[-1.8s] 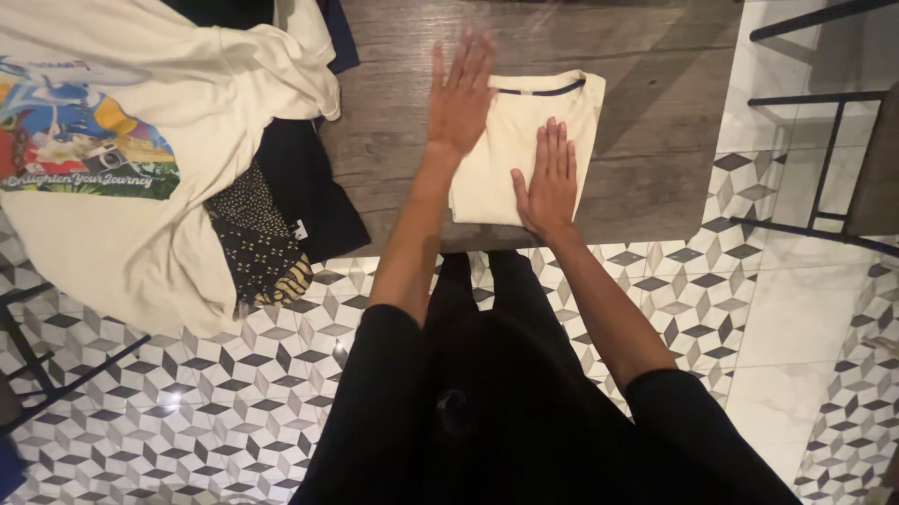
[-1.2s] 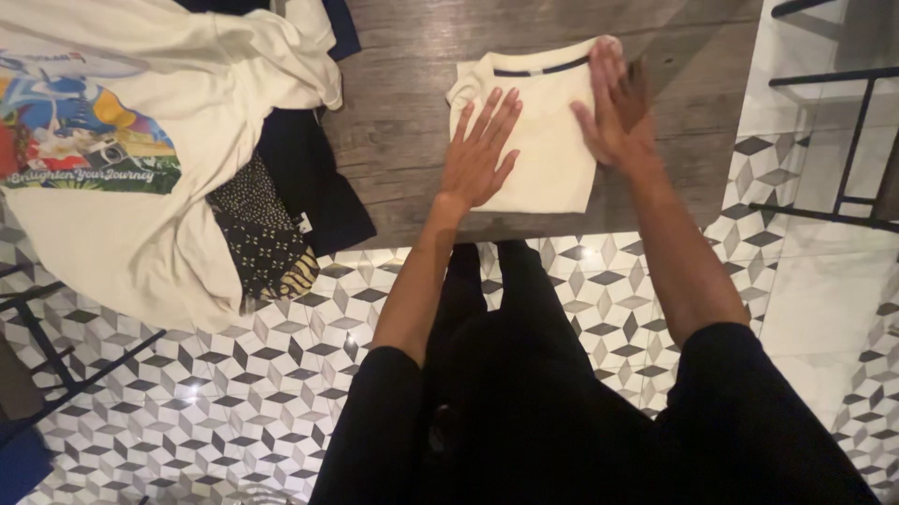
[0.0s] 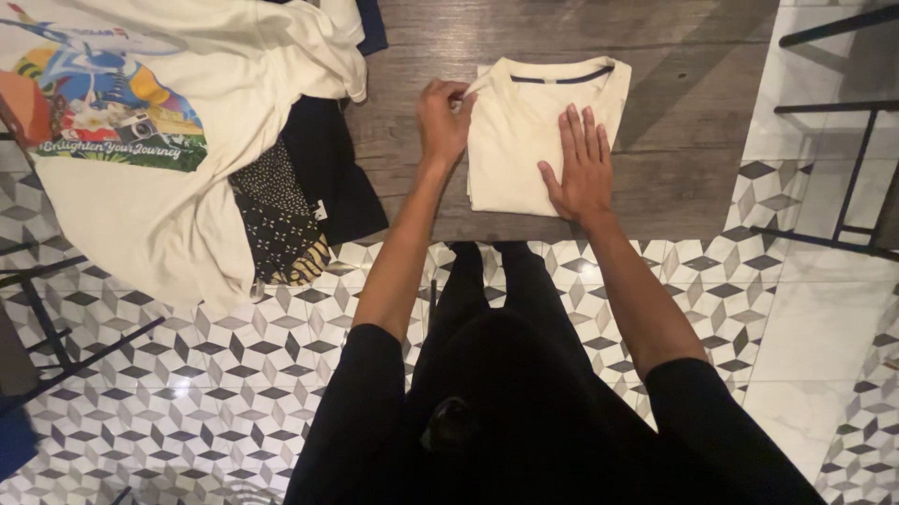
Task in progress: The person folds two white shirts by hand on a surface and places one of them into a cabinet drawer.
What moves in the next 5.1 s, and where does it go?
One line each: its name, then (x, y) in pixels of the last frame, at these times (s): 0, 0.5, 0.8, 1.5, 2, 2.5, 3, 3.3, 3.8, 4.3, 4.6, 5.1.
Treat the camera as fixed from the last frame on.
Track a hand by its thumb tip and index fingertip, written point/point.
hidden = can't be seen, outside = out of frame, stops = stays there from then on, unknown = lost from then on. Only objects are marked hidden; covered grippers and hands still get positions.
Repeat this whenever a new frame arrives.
left hand: (473, 95)/(467, 87) (469, 64)/(476, 67) (467, 62)/(475, 63) (508, 118)/(525, 71) (533, 142)/(533, 93) unknown
right hand: (539, 163)/(565, 114) (539, 163)/(564, 115) (540, 162)/(565, 114) (540, 162)/(565, 114) (543, 137)/(566, 87) (548, 151)/(568, 91) (528, 179)/(534, 133) (538, 163)/(536, 123) (540, 160)/(539, 120) (536, 162)/(538, 119) (575, 115)/(612, 62) (560, 138)/(584, 89)

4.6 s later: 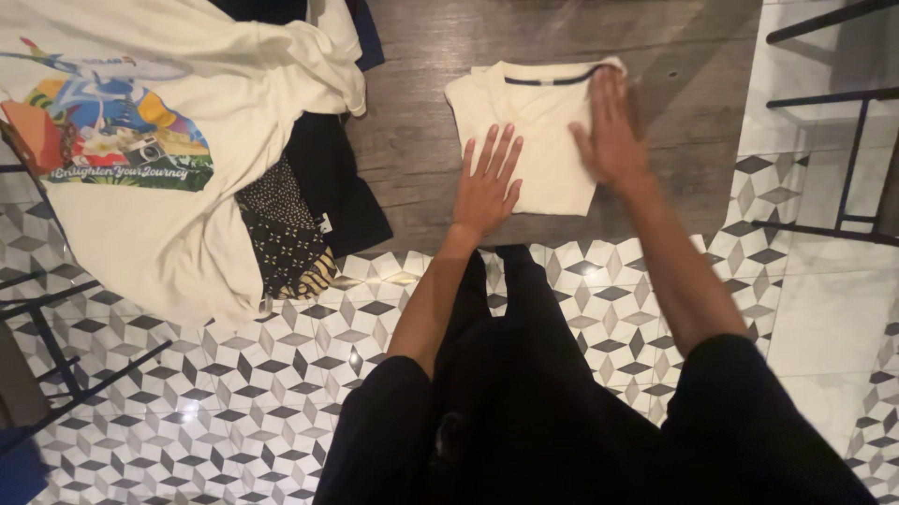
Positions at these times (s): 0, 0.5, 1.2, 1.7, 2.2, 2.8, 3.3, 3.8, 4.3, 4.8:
folded white shirt with navy collar trim: (535, 137) (535, 137) (535, 137) (535, 137) (535, 137) (537, 138) (552, 129) (571, 108) outside outside
left hand: (520, 182)/(519, 136) (520, 180)/(519, 136) (478, 165)/(449, 122) (478, 152)/(450, 105) (481, 139)/(437, 104) (491, 145)/(473, 128) (516, 140)/(510, 116) (531, 128)/(534, 94) outside outside
right hand: (570, 122)/(603, 68) (557, 145)/(577, 96) outside outside outside (853, 58)/outside (563, 124)/(586, 107) (571, 126)/(576, 104) outside outside

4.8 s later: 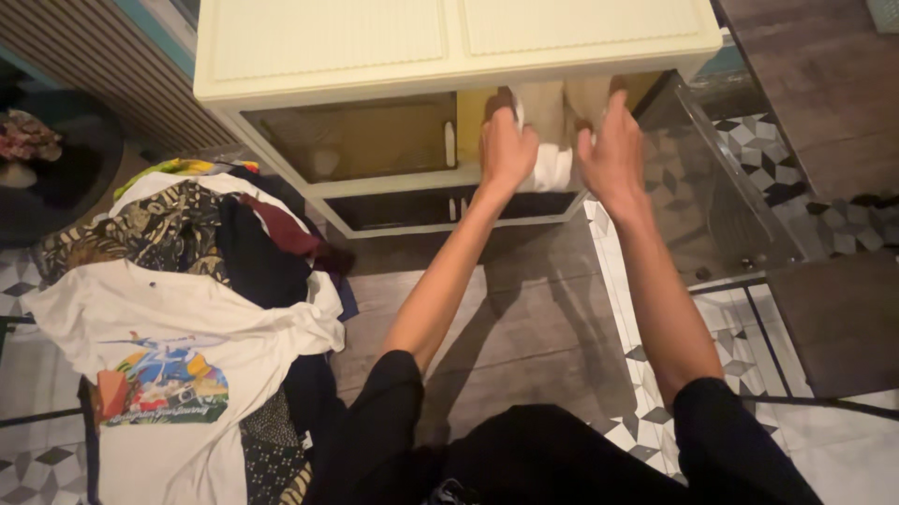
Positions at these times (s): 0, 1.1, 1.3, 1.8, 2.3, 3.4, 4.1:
folded white shirt with navy collar trim: (553, 133) (544, 115) (546, 119) (538, 123) stops
tinted translucent cabinet door: (709, 189) (709, 189) (709, 189) (709, 189) (709, 189) (709, 189) (595, 169)
left hand: (526, 127)/(518, 112) (527, 105)/(509, 90) (547, 128)/(540, 107) (528, 134)/(516, 112) (532, 141)/(518, 113) (539, 204)/(536, 166) (540, 259)/(531, 227)
right hand: (583, 125)/(618, 78) (570, 90)/(574, 87) (550, 103)/(555, 91) (541, 111)/(554, 93) (541, 137)/(558, 105) (551, 232)/(555, 207) (548, 256)/(550, 240)

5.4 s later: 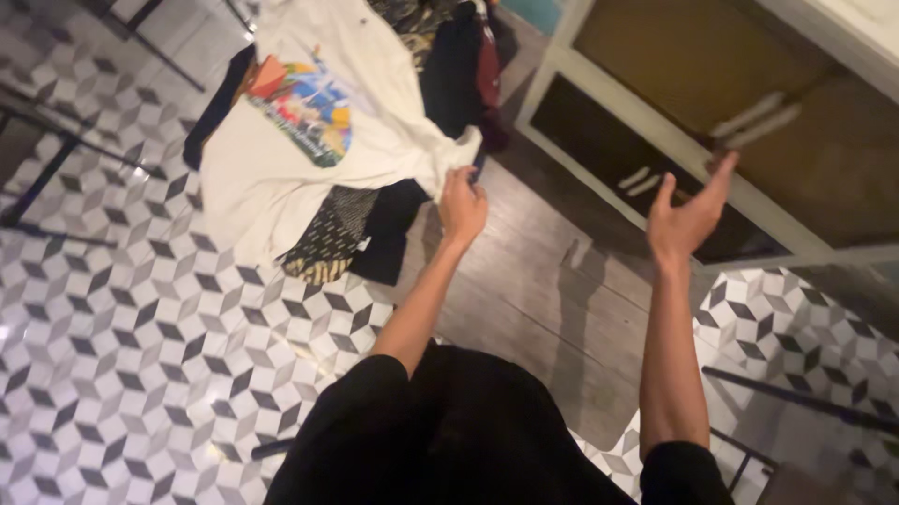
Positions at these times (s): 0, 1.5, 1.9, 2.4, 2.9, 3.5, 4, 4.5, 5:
white Pelita Air graphic T-shirt: (320, 123) (324, 110) (321, 89) (534, 230) (768, 395) (605, 308) (606, 305) (588, 288) (582, 295)
tinted translucent cabinet door: (822, 175) (778, 268) stops
left hand: (479, 186)/(475, 168) (361, 40)/(374, 24) (353, 2)/outside (549, 167)/(551, 146) (701, 234)/(733, 239) (499, 238)/(479, 225) (536, 317)/(547, 276) (511, 344)/(530, 286) (502, 327)/(519, 285)
right hand: (667, 175)/(730, 150) (413, 124)/(419, 117) (437, 125)/(445, 131) (651, 296)/(655, 283) outside/(863, 504) (562, 359)/(581, 346) (567, 353)/(607, 339) (592, 349)/(650, 348) (580, 341)/(626, 332)

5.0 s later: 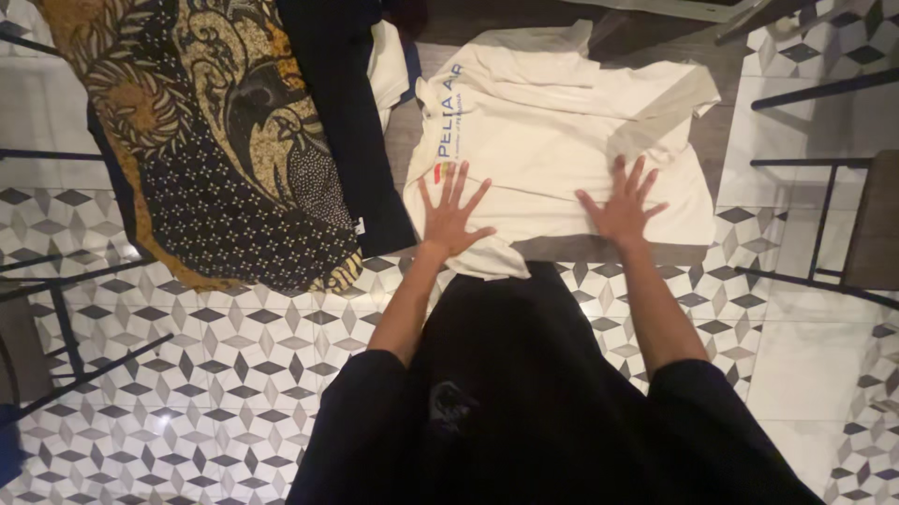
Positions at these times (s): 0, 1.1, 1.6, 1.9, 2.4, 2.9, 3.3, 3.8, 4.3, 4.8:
white Pelita Air graphic T-shirt: (559, 151) (527, 149) (541, 153) (547, 158) (564, 134) (560, 138) (560, 138) (579, 153) (572, 163) (579, 161)
left hand: (494, 233)/(488, 181) (457, 56)/(452, 53) (482, 78)/(473, 35) (461, 60)/(469, 24) (447, 20)/(449, 13) (484, 122)/(466, 80) (491, 160)/(489, 123) (512, 207)/(508, 168) (514, 196)/(501, 157) (513, 193)/(502, 154)
right hand: (579, 198)/(624, 161) (538, 41)/(550, 13) (643, 110)/(670, 83) (674, 105)/(685, 91) (730, 83)/(735, 72) (605, 158)/(647, 132) (658, 202)/(713, 195) (709, 233)/(724, 234) (677, 196)/(704, 189) (719, 183)/(706, 172)

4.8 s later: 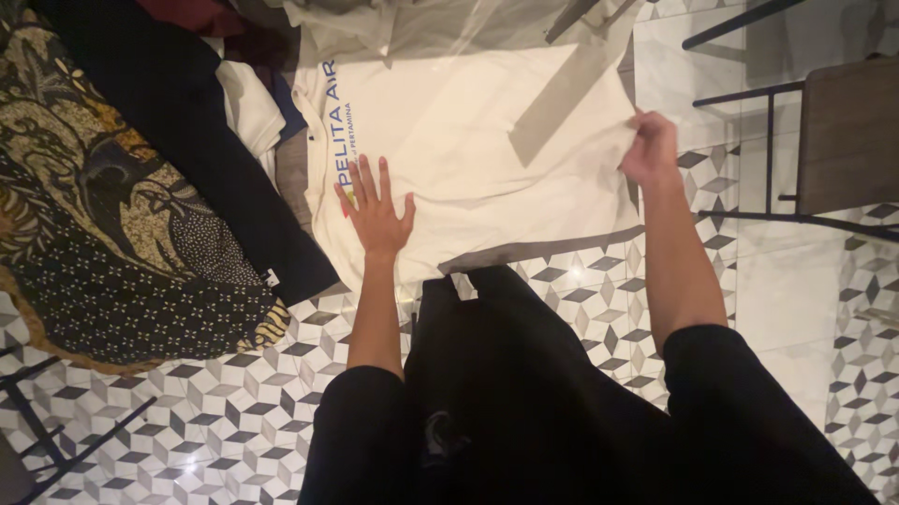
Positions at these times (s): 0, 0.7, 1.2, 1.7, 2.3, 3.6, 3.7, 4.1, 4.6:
right hand: (626, 125)/(611, 115) (617, 90)/(640, 83) (632, 51)/(647, 43) (611, 110)/(656, 89) (599, 186)/(642, 162) (457, 249)/(467, 208) (466, 241)/(489, 200) (454, 252)/(458, 212) (447, 274)/(454, 251)

